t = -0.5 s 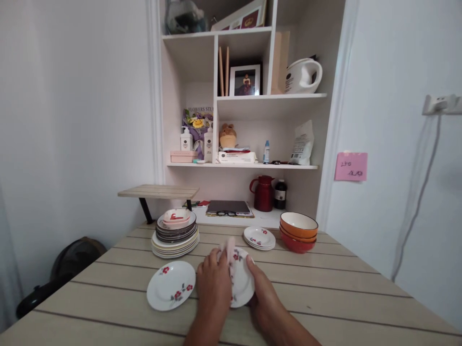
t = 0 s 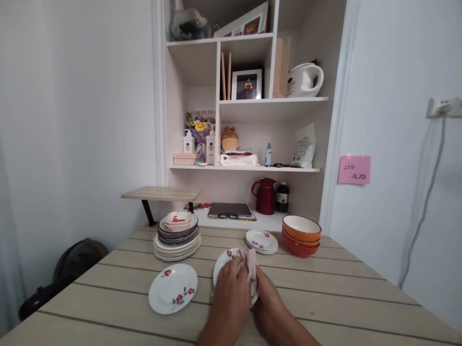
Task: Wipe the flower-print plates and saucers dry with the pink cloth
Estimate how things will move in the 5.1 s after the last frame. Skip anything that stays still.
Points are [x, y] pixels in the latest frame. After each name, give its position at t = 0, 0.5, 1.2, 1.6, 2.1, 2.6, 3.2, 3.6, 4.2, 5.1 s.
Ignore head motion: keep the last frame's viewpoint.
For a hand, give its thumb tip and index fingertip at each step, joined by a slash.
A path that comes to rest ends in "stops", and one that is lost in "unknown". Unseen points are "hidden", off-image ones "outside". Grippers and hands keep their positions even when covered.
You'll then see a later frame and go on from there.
white saucer with red flowers: [235, 277] [242, 273] [240, 275] [238, 276] [243, 274] [231, 286] [235, 284] [236, 280] [229, 290] [232, 285]
pink cloth: [249, 266] [235, 259] [229, 259] [231, 261] [225, 261] [225, 256] [241, 263] [211, 259] [191, 308] [219, 265]
left hand: [241, 280]/[248, 262] [230, 274]/[232, 259] [227, 272]/[225, 260] [226, 274]/[229, 263] [224, 270]/[222, 263] [221, 266]/[221, 260] [235, 274]/[239, 262] [211, 261]/[208, 265] [225, 267]/[225, 261] [219, 267]/[217, 263]
right hand: [248, 260]/[237, 265] [254, 256]/[244, 259] [253, 256]/[244, 258] [248, 258]/[239, 259] [254, 256]/[245, 259] [242, 262]/[231, 265] [245, 262]/[235, 265] [247, 260]/[238, 265] [240, 265]/[229, 270] [244, 262]/[234, 266]

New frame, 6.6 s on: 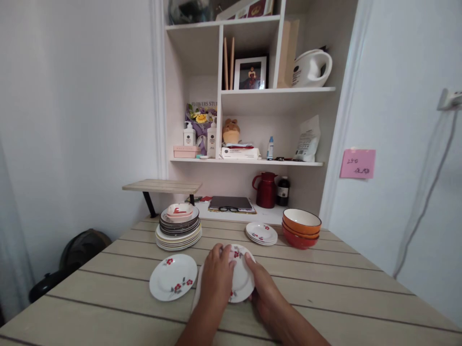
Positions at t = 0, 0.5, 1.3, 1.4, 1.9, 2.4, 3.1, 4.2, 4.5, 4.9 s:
white saucer with red flowers: [235, 273] [239, 268] [257, 250] [252, 252] [239, 258] [234, 259] [210, 252] [215, 258] stops
pink cloth: [199, 286] [215, 269] [240, 242] [241, 258] [250, 271] [242, 278] [221, 266] [246, 282] [250, 288] [255, 296]
left hand: [228, 262]/[230, 248] [249, 276]/[249, 253] [213, 242]/[211, 235] [224, 244]/[226, 244] [226, 245]/[217, 235] [233, 256]/[239, 249] [214, 253]/[214, 246] [213, 256]/[209, 252] stops
right hand: [243, 253]/[236, 261] [249, 251]/[242, 258] [264, 243]/[257, 243] [262, 244]/[254, 248] [251, 248]/[241, 253] [261, 243]/[257, 243] [233, 282]/[241, 277] [255, 327]/[258, 337] unknown

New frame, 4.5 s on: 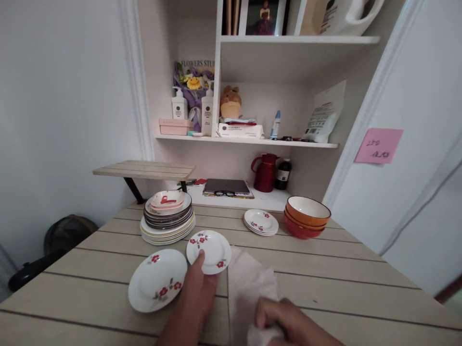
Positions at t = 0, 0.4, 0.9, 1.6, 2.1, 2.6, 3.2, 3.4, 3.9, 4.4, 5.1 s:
pink cloth: [250, 297] [254, 298] [252, 302] [251, 328] [250, 326] [259, 322] [251, 341] [258, 333] [276, 298] [271, 303] [259, 285]

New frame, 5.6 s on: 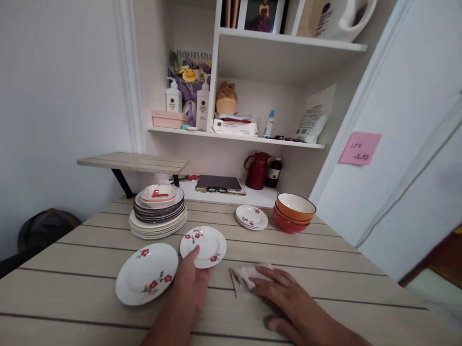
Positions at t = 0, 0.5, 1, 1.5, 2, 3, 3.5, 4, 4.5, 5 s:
white saucer with red flowers: [203, 247] [203, 245] [219, 248] [223, 250] [222, 251] [224, 253] [223, 252] [231, 258] [240, 272] [229, 256]
pink cloth: [250, 278] [247, 250] [237, 229] [222, 253] [225, 250] [230, 244] [223, 267] [226, 249] [230, 242] [218, 266]
left hand: [202, 247]/[196, 238] [201, 245]/[197, 237] [217, 244]/[217, 237] [219, 245]/[224, 238] [218, 243]/[230, 242] [214, 242]/[227, 237] [216, 243]/[227, 244] [223, 245]/[235, 244] [236, 261]/[243, 251] [218, 243]/[233, 245]
right hand: [272, 326]/[252, 295] [259, 259]/[255, 256] [248, 237]/[244, 218] [232, 252]/[223, 244] unknown

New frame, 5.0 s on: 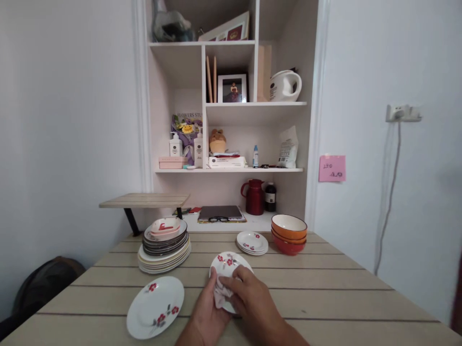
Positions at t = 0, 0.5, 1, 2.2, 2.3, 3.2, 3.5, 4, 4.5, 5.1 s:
white saucer with red flowers: [232, 281] [227, 276] [240, 290] [230, 281] [236, 286] [241, 296] [230, 278] [239, 292] [230, 279] [225, 277]
pink cloth: [222, 292] [232, 278] [234, 272] [221, 296] [222, 292] [233, 273] [239, 265] [233, 271] [218, 297] [234, 270]
left hand: [221, 268]/[235, 270] [218, 267]/[230, 261] [227, 271]/[243, 269] [219, 268]/[231, 270] [223, 270]/[236, 274] [229, 273]/[245, 275] [219, 266]/[233, 261] [227, 271]/[243, 271] [220, 268]/[233, 270] [216, 265]/[230, 264]
right hand: [235, 293]/[219, 279] [242, 281]/[230, 269] [245, 272]/[235, 260] [233, 295]/[221, 284] [234, 292]/[222, 281] [243, 275]/[234, 264] [248, 269]/[242, 258] [241, 273]/[234, 264] [228, 297]/[220, 288] [243, 276]/[238, 270]

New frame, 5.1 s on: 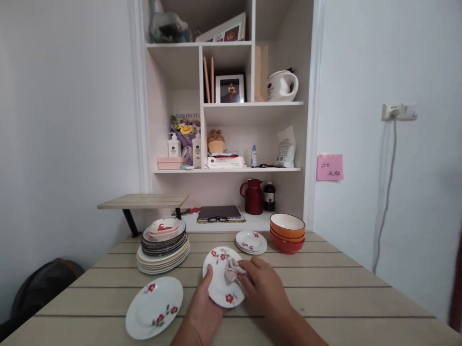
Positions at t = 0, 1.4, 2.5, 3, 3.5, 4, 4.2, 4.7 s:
white saucer with red flowers: [224, 277] [242, 293] [222, 275] [236, 285] [226, 281] [222, 276] [209, 273] [230, 281]
pink cloth: [233, 270] [240, 264] [228, 281] [241, 261] [222, 287] [237, 276] [223, 296] [253, 318]
left hand: [215, 265]/[229, 264] [225, 270]/[242, 270] [211, 262]/[224, 259] [223, 268]/[236, 266] [218, 267]/[232, 266] [212, 265]/[222, 261] [204, 266]/[214, 263] [215, 265]/[231, 264]
right hand: [242, 276]/[237, 270] [248, 267]/[243, 257] [238, 284]/[233, 281] [249, 264]/[245, 258] [233, 289]/[226, 283] [244, 276]/[239, 274] [231, 296]/[226, 294] [254, 269]/[243, 264]

